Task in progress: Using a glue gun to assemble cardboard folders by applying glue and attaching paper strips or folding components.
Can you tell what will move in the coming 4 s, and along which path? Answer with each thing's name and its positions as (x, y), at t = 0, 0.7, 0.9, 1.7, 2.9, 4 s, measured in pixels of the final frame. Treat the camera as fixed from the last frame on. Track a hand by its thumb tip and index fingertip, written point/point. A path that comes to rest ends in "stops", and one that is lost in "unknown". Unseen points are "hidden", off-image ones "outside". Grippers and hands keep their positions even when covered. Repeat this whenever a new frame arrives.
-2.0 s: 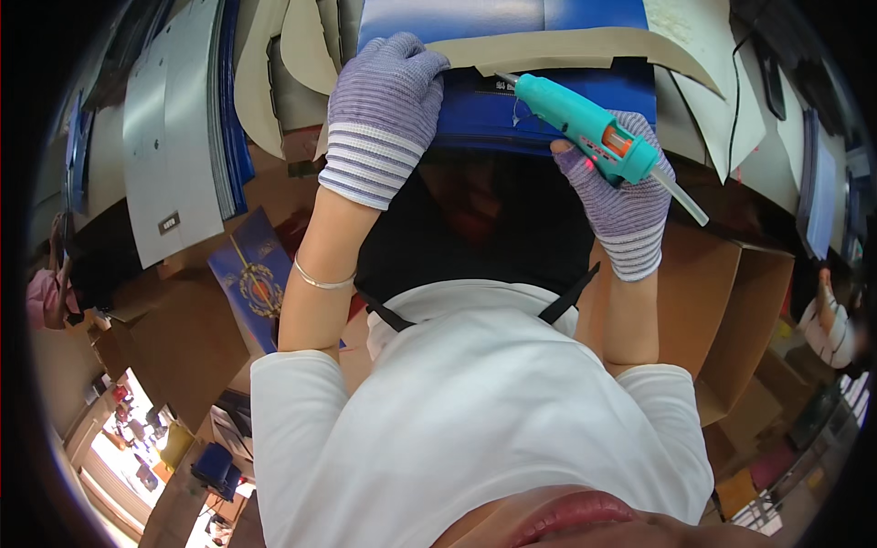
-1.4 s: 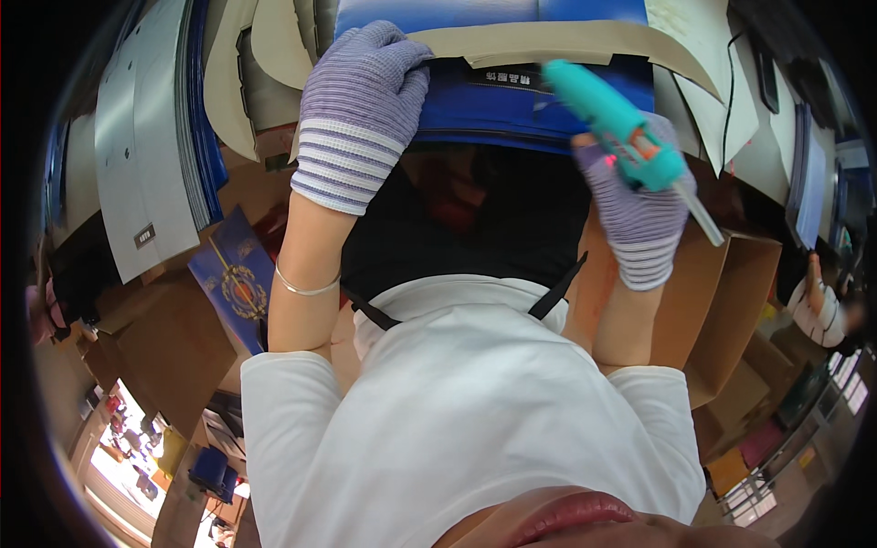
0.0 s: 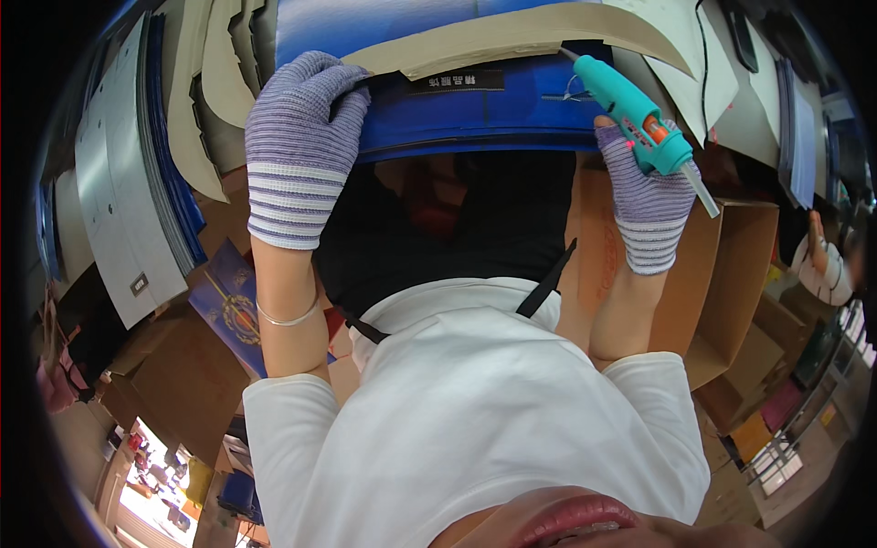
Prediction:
teal hot glue gun: (633, 112) (707, 25) stops
curved navy and tan cardboard strip: (473, 41) (449, 54) (454, 55) (455, 138) (404, 140) (441, 132)
left hand: (357, 89)/(358, 73) (318, 62)/(305, 33) (368, 109)/(340, 56) (339, 147)/(380, 126) (366, 152)/(378, 122) (286, 118)/(309, 87)
right hand: (591, 128)/(622, 119) (731, 64)/(732, 69) (627, 54)/(615, 16) (585, 117)/(540, 108) (467, 134)/(440, 128) (605, 69)/(573, 58)

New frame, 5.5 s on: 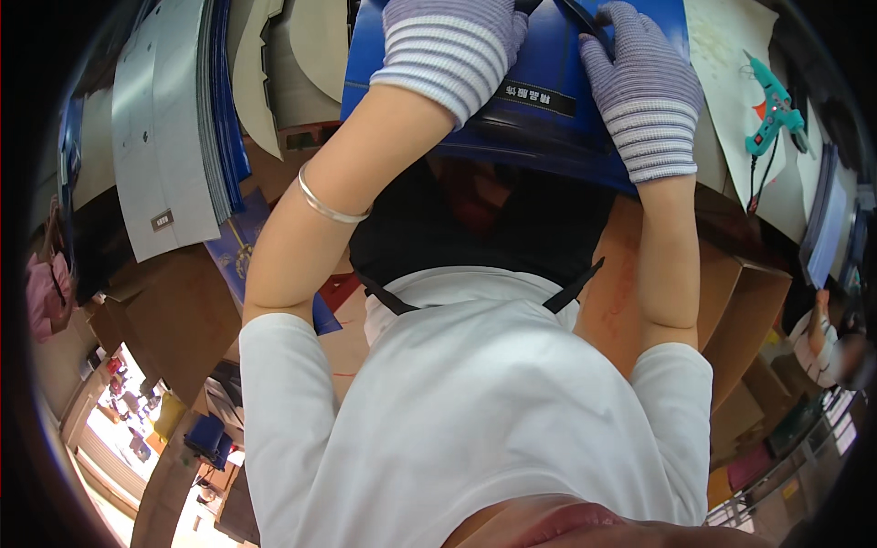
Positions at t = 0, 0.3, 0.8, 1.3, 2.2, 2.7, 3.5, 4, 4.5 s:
teal hot glue gun: (774, 104) (774, 104) (774, 104) (774, 104) (728, 46) (580, 50) (569, 94) (583, 74) (594, 60)
curved navy and tan cardboard strip: (514, 134) (515, 132) (517, 133) (522, 121) (512, 134) (504, 129) (497, 125) (511, 129) hidden
left hand: (508, 18)/outside outside outside outside/(594, 7) (433, 12)/outside (437, 27)/outside (436, 15)/outside (424, 26)/outside unknown
right hand: (599, 46)/(612, 30) (597, 38)/(613, 29) (588, 26)/(601, 18) outside (720, 80)/(706, 49) (543, 83)/(553, 50) (530, 116)/(547, 81) (548, 102)/(581, 76) (556, 78)/(577, 59)

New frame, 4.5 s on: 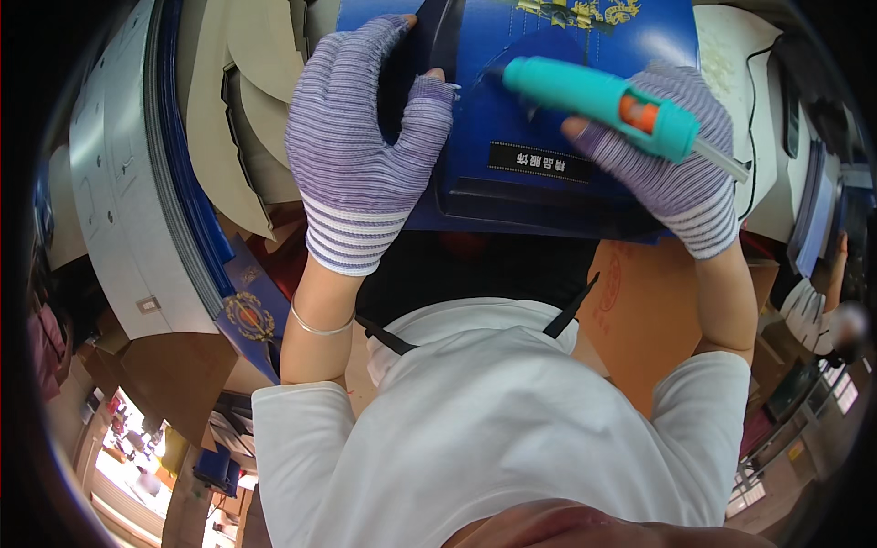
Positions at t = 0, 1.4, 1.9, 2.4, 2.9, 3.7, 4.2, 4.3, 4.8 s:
teal hot glue gun: (603, 101) (617, 95) (623, 87) (699, 63) (672, 63) (680, 67) (649, 48) (666, 63) (676, 73)
right hand: (567, 131)/(587, 103) (581, 131)/(615, 98) (578, 123)/(618, 92) (670, 81)/(689, 75) (634, 88)/(663, 79) (636, 94)/(670, 79) (619, 76)/(658, 58) (630, 90)/(665, 73) (642, 99)/(674, 82)

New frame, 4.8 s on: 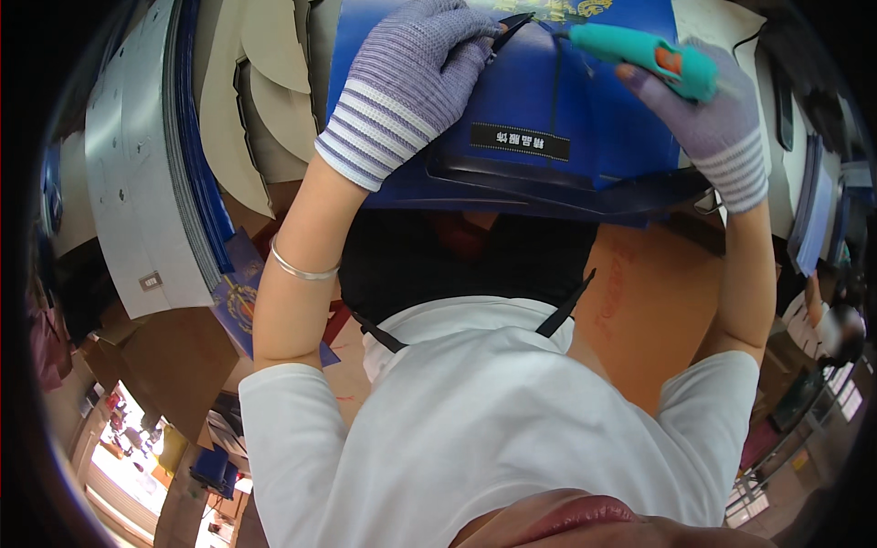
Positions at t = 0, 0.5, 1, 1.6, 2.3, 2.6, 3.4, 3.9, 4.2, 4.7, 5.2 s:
teal hot glue gun: (647, 53) (658, 73) (669, 94) (682, 126) (691, 157) (684, 170) (685, 161) (696, 56) (657, 32) (757, 175) (760, 102)
left hand: (485, 46)/(496, 32) (488, 43)/(499, 30) (480, 48)/(491, 35) (480, 47)/(491, 35) (489, 44)/(505, 31) (485, 43)/(496, 32) (484, 43)/(495, 30) (480, 49)/(495, 35) (487, 45)/(497, 34) (475, 39)/(494, 23) (464, 54)/(480, 24)
right hand: (618, 83)/(650, 67) (627, 99)/(658, 83) (645, 119)/(672, 102) (658, 150)/(685, 131) (663, 181)/(689, 146) (678, 201)/(702, 163) (670, 193)/(693, 158) (656, 76)/(674, 77) (611, 46)/(621, 22) (743, 220)/(743, 188) (742, 102)/(747, 105)

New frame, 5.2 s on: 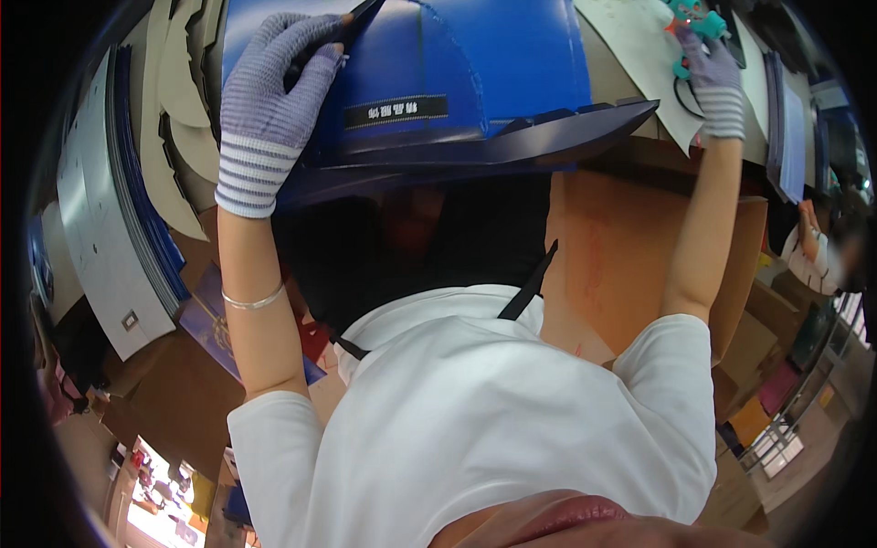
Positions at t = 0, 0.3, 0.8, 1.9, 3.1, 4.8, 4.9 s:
curved navy and tan cardboard strip: (404, 152) (406, 155) (404, 149) (405, 153) (427, 180) (423, 158) (419, 156)
blue cardboard sheet with gold emblem: (411, 27) (411, 27) (411, 27) (411, 27) (411, 27) (411, 27) (396, 2)
left hand: (333, 52)/(343, 20) (332, 54)/(342, 23) (339, 55)/(348, 25) (345, 52)/(355, 26) (365, 58)/(372, 29) (323, 88)/(318, 66) (293, 90)/(278, 74)
right hand: (675, 27)/(685, 33) (602, 181)/(597, 152) (514, 84)/(479, 63) (466, 33)/(462, 14) (435, 39)/(424, 20) (511, 29)/(498, 11) (601, 8)/(604, 3)

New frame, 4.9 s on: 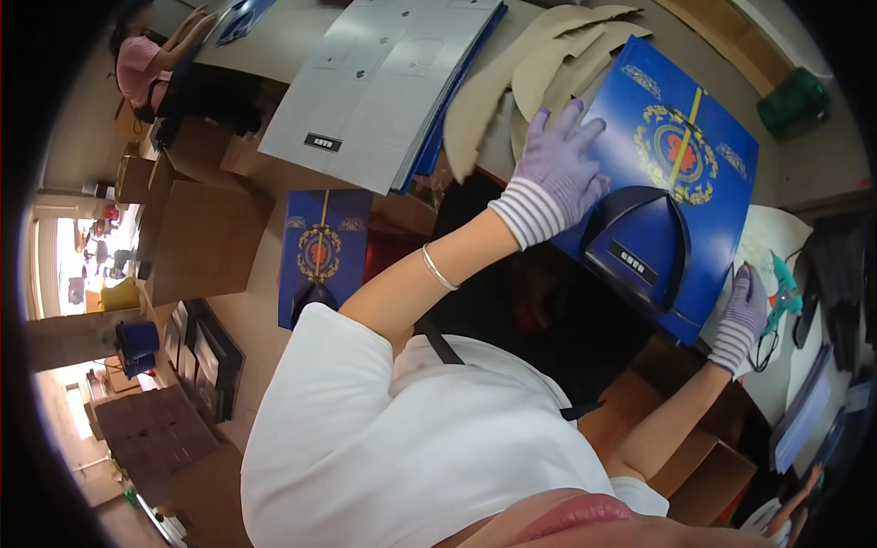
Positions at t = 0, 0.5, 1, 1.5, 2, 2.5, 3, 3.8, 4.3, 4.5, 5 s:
teal hot glue gun: (785, 290) (785, 290) (785, 290) (785, 290) (785, 290) (785, 290) (785, 286) (788, 389) (663, 291) (653, 282) (660, 290)
curved navy and tan cardboard strip: (619, 275) (624, 297) (294, 346) (310, 301) stops
blue cardboard sheet with gold emblem: (660, 185) (721, 164) (293, 265) (379, 237) stops
curved navy and tan cardboard strip: hidden hidden hidden (564, 94) (538, 92) (519, 156) (503, 156) (623, 240) (653, 231) stops
left hand: (599, 181)/(594, 162) (581, 138)/(579, 111) (257, 287)/(259, 273) (253, 235)/(249, 231) (385, 140)/(389, 114) (541, 185)/(523, 160) (524, 197)/(501, 176) (581, 199)/(601, 189) (596, 213)/(610, 202) (597, 217)/(611, 206) (604, 221)/(612, 210)
right hand: (743, 265)/(745, 263) (772, 312)/(786, 286) (633, 233)/(623, 212) (660, 93)/(664, 81) (566, 106)/(558, 94) (780, 323)/(783, 325) (766, 291)/(775, 297) (780, 374)/(791, 365) (640, 303)/(665, 300) (622, 296)/(651, 299) (629, 301)/(656, 299)

